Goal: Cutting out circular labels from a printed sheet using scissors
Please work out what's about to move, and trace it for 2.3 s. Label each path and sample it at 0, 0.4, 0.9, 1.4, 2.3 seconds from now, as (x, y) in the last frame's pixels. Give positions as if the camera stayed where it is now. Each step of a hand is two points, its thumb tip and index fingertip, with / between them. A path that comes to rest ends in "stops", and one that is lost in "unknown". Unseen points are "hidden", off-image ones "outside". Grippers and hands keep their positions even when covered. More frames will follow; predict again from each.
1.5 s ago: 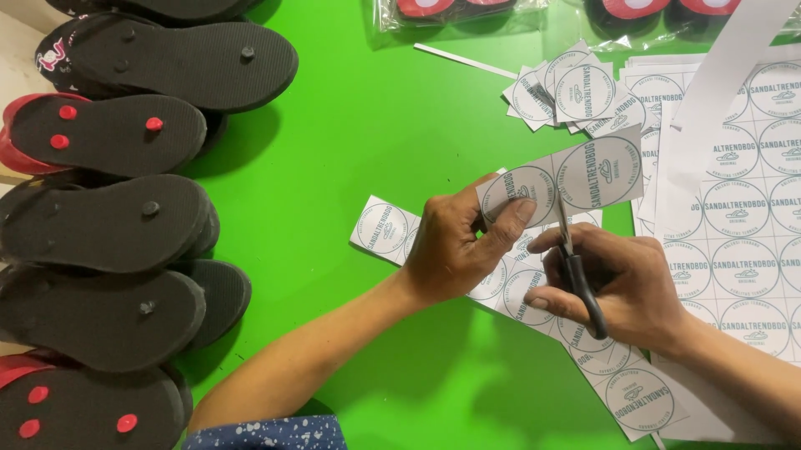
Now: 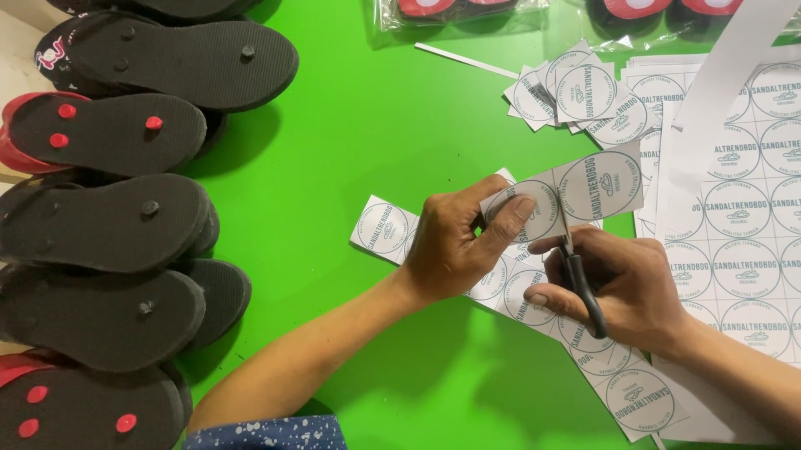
right hand: (531, 299)/(534, 258) (530, 302)/(542, 264) (529, 301)/(549, 278) (533, 298)/(539, 267) (534, 294)/(563, 290)

